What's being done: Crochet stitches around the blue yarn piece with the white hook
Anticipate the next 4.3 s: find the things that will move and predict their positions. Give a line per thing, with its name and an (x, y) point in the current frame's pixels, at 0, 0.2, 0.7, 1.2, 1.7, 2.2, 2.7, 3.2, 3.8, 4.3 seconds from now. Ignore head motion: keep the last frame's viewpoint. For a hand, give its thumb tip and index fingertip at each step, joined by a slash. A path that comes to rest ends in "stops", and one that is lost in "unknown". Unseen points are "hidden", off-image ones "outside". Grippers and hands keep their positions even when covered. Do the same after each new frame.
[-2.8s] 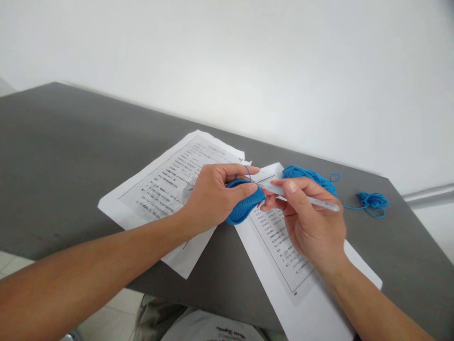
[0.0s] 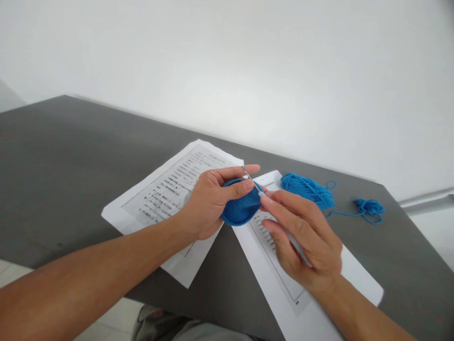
white crochet hook: (280, 220) (287, 215) (276, 220) (286, 224) (276, 224) (282, 226) (283, 226) (305, 224) (319, 228) (321, 218)
left hand: (265, 182)/(260, 168) (263, 186)/(256, 165) (268, 181)/(266, 170) (269, 183)/(261, 166) (272, 182)/(269, 172) (276, 186)/(274, 174) (271, 187)/(270, 176) (267, 189)/(267, 179) (265, 194)/(263, 189) (267, 199)/(262, 195)
right hand: (265, 219)/(262, 198) (268, 213)/(264, 193) (266, 219)/(257, 202) (267, 217)/(263, 198) (263, 220)/(257, 205) (270, 220)/(258, 209) (269, 222)/(260, 206) (278, 220)/(274, 199) (291, 223)/(284, 201) (291, 215)/(288, 199)

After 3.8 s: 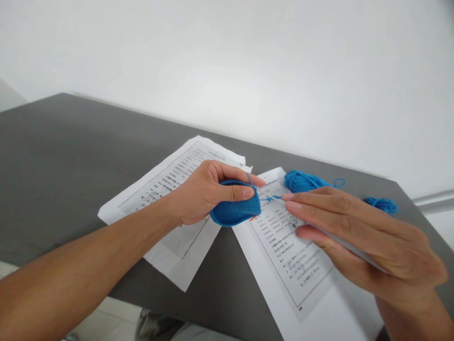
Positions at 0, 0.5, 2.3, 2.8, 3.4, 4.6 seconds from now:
blue crocheted piece with orange marker: (236, 207) (234, 208) (234, 212) (242, 214) (250, 215) (253, 218)
white crochet hook: (330, 233) (332, 221) hidden (296, 204) (305, 206) (313, 208)
left hand: (267, 194)/(264, 187) (269, 199)/(263, 194) (267, 211)/(253, 204) (269, 210)/(255, 201) (276, 219)/(269, 207) (284, 219)/(274, 206)

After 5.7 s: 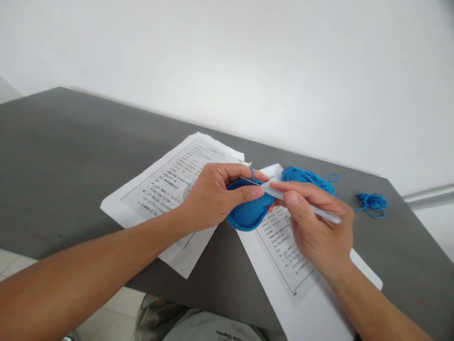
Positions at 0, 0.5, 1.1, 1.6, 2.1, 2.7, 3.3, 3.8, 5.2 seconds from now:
blue crocheted piece with orange marker: (248, 208) (227, 177) (190, 153) (188, 163) (69, 74) (166, 126) (251, 217) (249, 212) (248, 212)
white crochet hook: (292, 200) (278, 107) (213, 28) (214, 55) hidden (171, 3) (297, 197) (289, 189) (294, 189)
large blue yarn skein: (309, 180) (309, 180) (305, 182) (314, 186) (317, 173) (272, 176) stops
left hand: (271, 198)/(269, 183) (243, 140)/(241, 160) (208, 103)/(204, 122) (215, 121)/(204, 136) (128, 62)/(76, 45) (178, 80)/(169, 96) (268, 197)/(262, 208) (265, 196)/(264, 188) (264, 194)/(257, 172)
right hand: (285, 195)/(276, 186) (270, 195)/(275, 169) (288, 185)/(284, 184) (298, 176)/(296, 168) (311, 170)/(315, 164) (296, 179)/(297, 164) (289, 194)/(277, 187) (290, 184)/(279, 179) (290, 186)/(278, 179)

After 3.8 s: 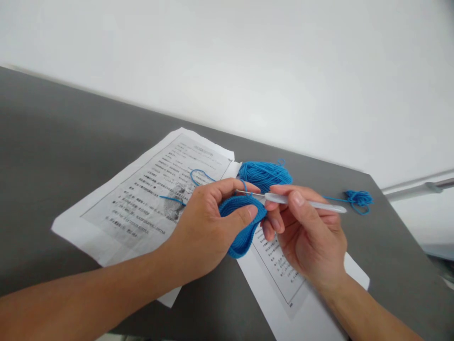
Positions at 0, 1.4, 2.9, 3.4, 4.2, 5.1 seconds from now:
white crochet hook: (292, 201) (299, 201) (304, 210) (307, 208) (329, 214) (300, 236)
left hand: (262, 206)/(259, 196) (261, 205)/(251, 176) (265, 202)/(259, 180) (265, 205)/(255, 171) (254, 201)/(247, 165) (253, 197)/(254, 165)
right hand: (293, 196)/(280, 189) (294, 197)/(279, 189) (287, 208)/(286, 190) (295, 206)/(289, 188) (300, 211)/(295, 197) (266, 219)/(262, 210)

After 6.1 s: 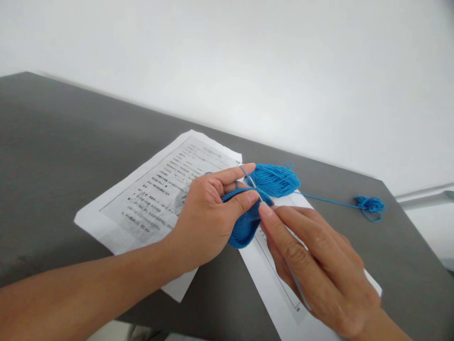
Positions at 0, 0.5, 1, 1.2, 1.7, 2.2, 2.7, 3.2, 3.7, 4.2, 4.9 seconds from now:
blue crocheted piece with orange marker: (244, 221) (242, 204) (245, 210) (245, 210) (249, 213) (246, 212) (243, 214) (245, 217) (238, 217) (235, 219) (233, 217)
white crochet hook: (280, 242) (289, 244) (352, 236) (321, 210) (315, 226) (288, 243) (311, 237) (338, 240) (344, 246) (350, 245) (325, 244)
left hand: (272, 199)/(258, 166) (253, 190)/(257, 165) (260, 200)/(268, 179) (259, 200)/(266, 177) (263, 197)/(262, 173) (278, 196)/(268, 178) (271, 190)/(270, 171) (285, 201)/(272, 181) (269, 205)/(269, 192) (265, 209)/(267, 200) (263, 201)/(265, 193)
right hand: (281, 247)/(256, 214) (289, 251)/(256, 233) (308, 223)/(305, 212) (319, 201)/(301, 199) (298, 210)/(284, 199) (267, 224)/(259, 202) (284, 229)/(285, 206) (300, 230)/(302, 209) (305, 233)/(301, 222) (308, 233)/(305, 221) (290, 233)/(290, 223)

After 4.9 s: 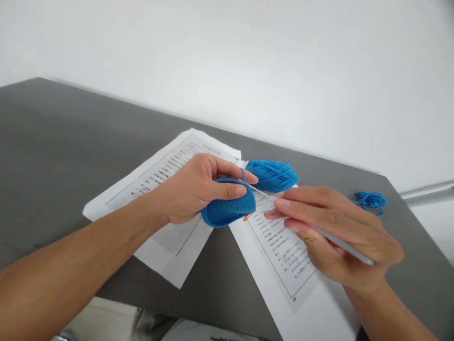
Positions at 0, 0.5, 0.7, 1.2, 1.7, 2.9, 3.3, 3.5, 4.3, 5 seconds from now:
blue crocheted piece with orange marker: (228, 206) (223, 208) (222, 209) (223, 210) (233, 209) (247, 211) (246, 212) (246, 211) (243, 202) (243, 206)
white crochet hook: (312, 225) (318, 240) (327, 240) (335, 235) (312, 197) (308, 201) (325, 208) (328, 213) (323, 219) (306, 223)
left hand: (256, 190)/(259, 183) (256, 201)/(256, 195) (258, 203)/(253, 200) (250, 204)/(250, 201) (260, 198)/(256, 198) (276, 202)/(270, 186) (272, 203)/(267, 188) (269, 199)/(265, 191) (261, 194)/(262, 170) (263, 191)/(267, 174)
right hand: (282, 220)/(278, 205) (301, 226)/(277, 219) (299, 228)/(282, 222) (300, 229)/(294, 216) (318, 188)/(296, 188) (303, 199)/(290, 184) (311, 207)/(297, 193) (311, 211)/(299, 195) (291, 209)/(285, 193) (275, 214)/(268, 196)

